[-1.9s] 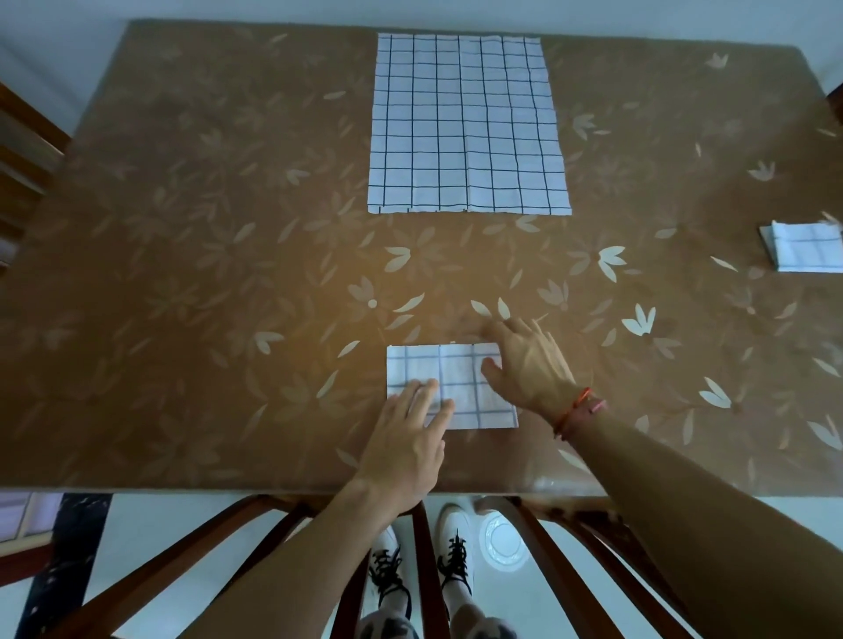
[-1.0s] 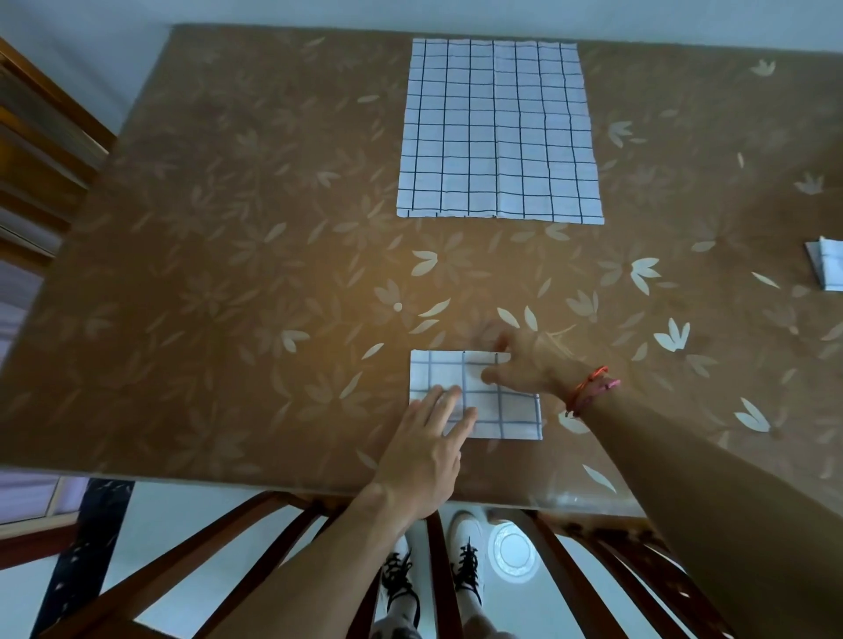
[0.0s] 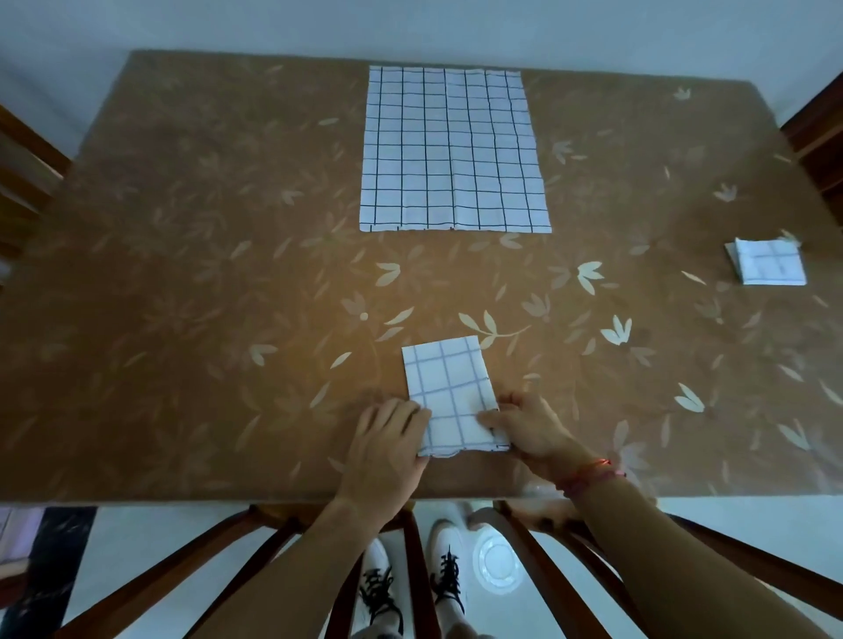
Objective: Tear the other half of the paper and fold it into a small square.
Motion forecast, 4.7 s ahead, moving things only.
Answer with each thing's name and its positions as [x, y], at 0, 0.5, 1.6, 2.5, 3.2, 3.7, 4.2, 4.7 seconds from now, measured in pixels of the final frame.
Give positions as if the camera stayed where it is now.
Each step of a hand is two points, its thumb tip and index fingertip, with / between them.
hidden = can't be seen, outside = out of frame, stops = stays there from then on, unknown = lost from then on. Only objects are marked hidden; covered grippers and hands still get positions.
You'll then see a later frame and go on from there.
white checkered paper sheet: [454, 395] [447, 419] [443, 392] stops
left hand: [427, 456]/[427, 419] [419, 467]/[420, 450] [403, 413]/[399, 419] [403, 403]/[408, 378] [407, 402]/[407, 369] [403, 401]/[406, 369] [407, 398]/[417, 366] [407, 382]/[420, 373]
right hand: [476, 426]/[474, 409] [512, 466]/[481, 435] [476, 402]/[479, 405] [476, 390]/[480, 391] [418, 395]/[422, 360] [477, 400]/[486, 363] [477, 400]/[485, 369] [474, 389]/[472, 345]

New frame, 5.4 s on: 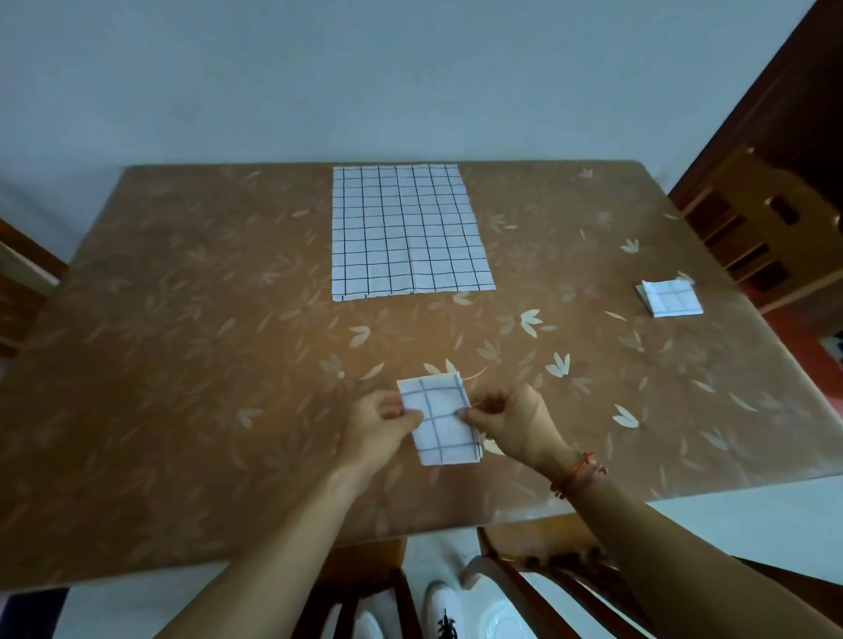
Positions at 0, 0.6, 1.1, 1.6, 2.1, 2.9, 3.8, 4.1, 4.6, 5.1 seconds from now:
white checkered paper sheet: [440, 419] [508, 432] [502, 414] [495, 413] [496, 418] [497, 417] [491, 421] [494, 418] stops
left hand: [418, 410]/[414, 400] [488, 433]/[484, 424] [487, 406]/[487, 402] [483, 404]/[483, 399] [480, 407]/[482, 404] [491, 418]/[481, 385] [492, 433]/[476, 397] [497, 429]/[482, 391] [469, 394]/[479, 393] [476, 403]/[482, 404]
right hand: [463, 413]/[460, 409] [544, 423]/[547, 430] [537, 401]/[541, 404] [528, 394]/[527, 397] [527, 398]/[523, 396] [497, 406]/[491, 380] [510, 421]/[514, 389] [525, 442]/[528, 419] [541, 389]/[535, 406] [535, 384]/[536, 402]

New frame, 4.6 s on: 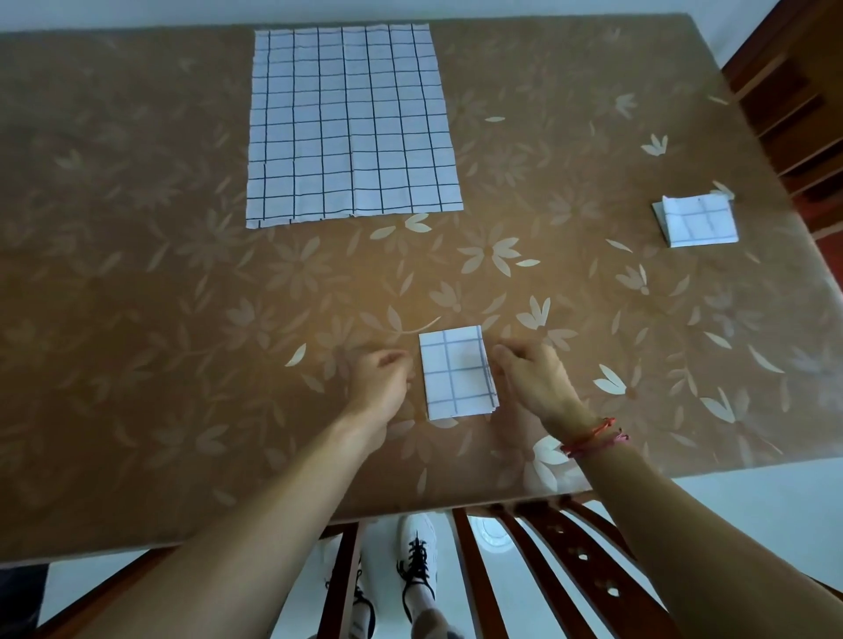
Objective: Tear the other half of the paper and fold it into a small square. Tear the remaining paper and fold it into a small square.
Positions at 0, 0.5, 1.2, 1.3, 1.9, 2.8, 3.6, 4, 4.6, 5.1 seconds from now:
white checkered paper sheet: [349, 120] [349, 120] [349, 120] [349, 120] [349, 120] [349, 120] [349, 120] [349, 120] [341, 130] [322, 152]
left hand: [406, 358]/[417, 358] [415, 369]/[423, 370] [411, 367]/[421, 367] [412, 367]/[423, 367] [387, 373]/[386, 357] [220, 338]/[216, 293] [290, 221]/[279, 213] [304, 215]/[298, 184] [267, 202]/[276, 196] [220, 202]/[223, 209]
right hand: [500, 352]/[490, 373] [494, 345]/[490, 371] [495, 348]/[499, 380] [495, 348]/[498, 380] [489, 351]/[486, 368] [336, 323]/[365, 267] [384, 220]/[398, 185] [381, 212]/[394, 181] [374, 221]/[404, 188] [398, 238]/[392, 206]

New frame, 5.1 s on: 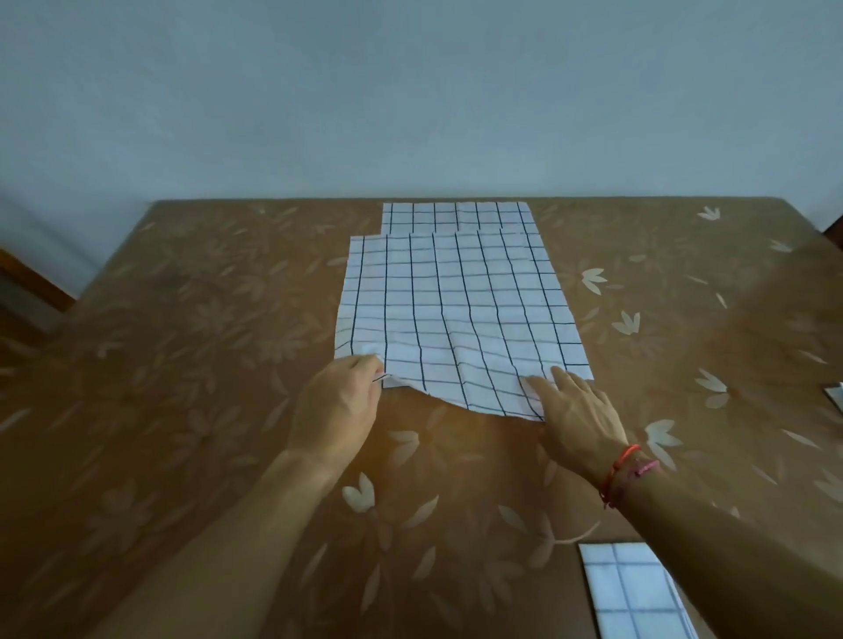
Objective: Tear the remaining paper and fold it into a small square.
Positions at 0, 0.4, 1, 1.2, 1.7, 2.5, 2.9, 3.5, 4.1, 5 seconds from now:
white checkered paper sheet: [454, 315] [410, 351] [366, 549] [355, 621] outside [354, 621] [352, 631] [358, 633] [359, 627] [356, 625]
left hand: [372, 374]/[374, 382] [275, 452]/[288, 456] outside outside outside outside outside outside outside outside
right hand: [539, 413]/[530, 376] [544, 439]/[539, 436] outside outside outside [513, 605]/[522, 614] outside outside outside outside

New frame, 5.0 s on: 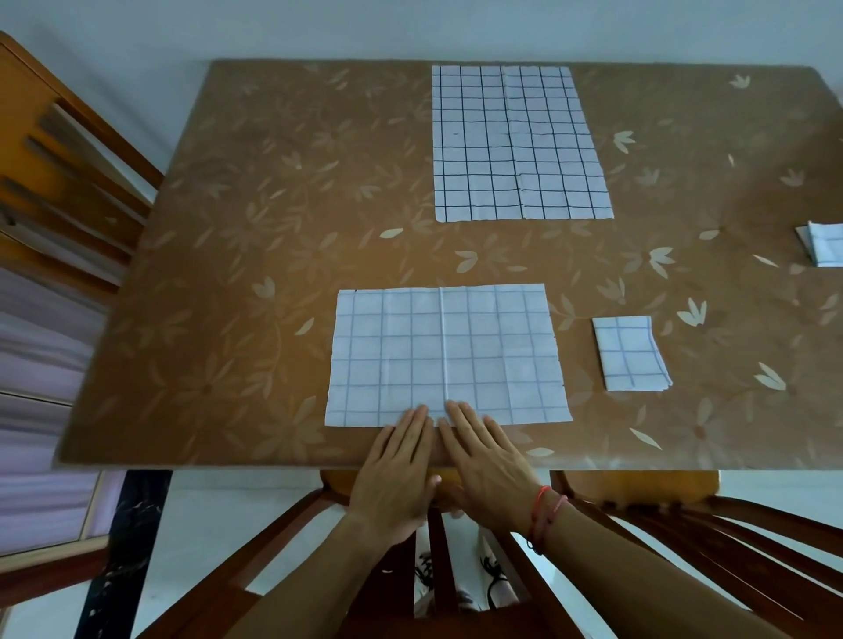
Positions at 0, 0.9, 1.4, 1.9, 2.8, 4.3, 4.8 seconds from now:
white checkered paper sheet: [445, 354] [447, 357] [447, 356] [447, 355] [469, 349] [491, 381] [480, 374]
left hand: [437, 471]/[424, 422] [392, 458]/[359, 416] [475, 448]/[465, 401] [474, 447]/[465, 400] [499, 435]/[475, 380] [412, 410]/[412, 427] [425, 413]/[413, 373]
right hand: [438, 478]/[448, 424] [535, 473]/[556, 415] [549, 411]/[556, 391] [558, 371]/[571, 391] [543, 409]/[544, 420] [548, 413]/[553, 403] [540, 394]/[547, 388]

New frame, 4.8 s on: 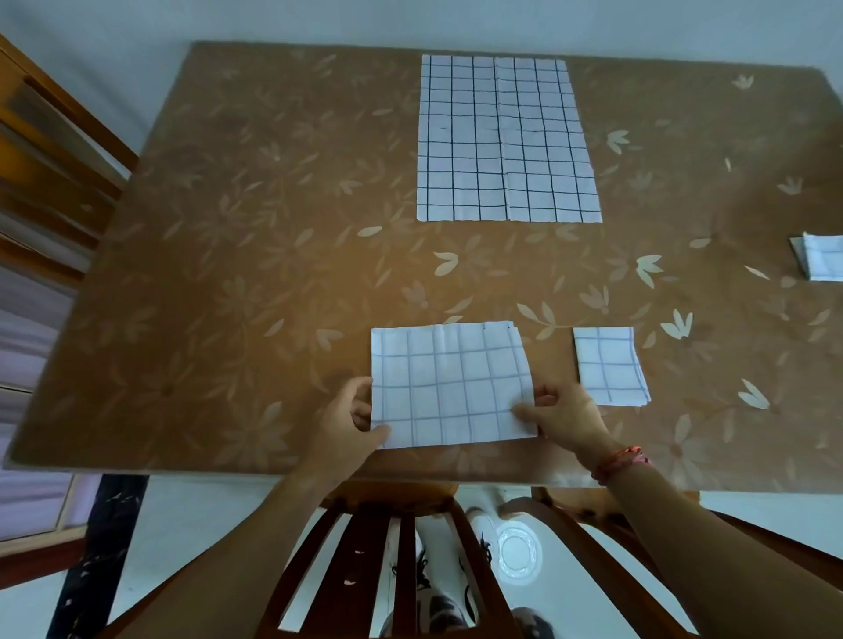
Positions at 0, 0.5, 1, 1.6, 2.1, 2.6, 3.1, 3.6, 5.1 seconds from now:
left hand: [390, 424]/[380, 382] [403, 434]/[409, 406] [446, 484]/[442, 437] [439, 490]/[441, 434] [411, 486]/[403, 433] [395, 484]/[382, 434] [447, 480]/[445, 434] [450, 474]/[446, 428] [418, 455]/[434, 420]
right hand: [512, 407]/[520, 401] [508, 399]/[520, 387] [518, 396]/[531, 378] [438, 502]/[451, 438] [462, 505]/[482, 447] [499, 491]/[522, 434] [519, 421]/[519, 421] [531, 386]/[538, 404] [511, 466]/[514, 428]

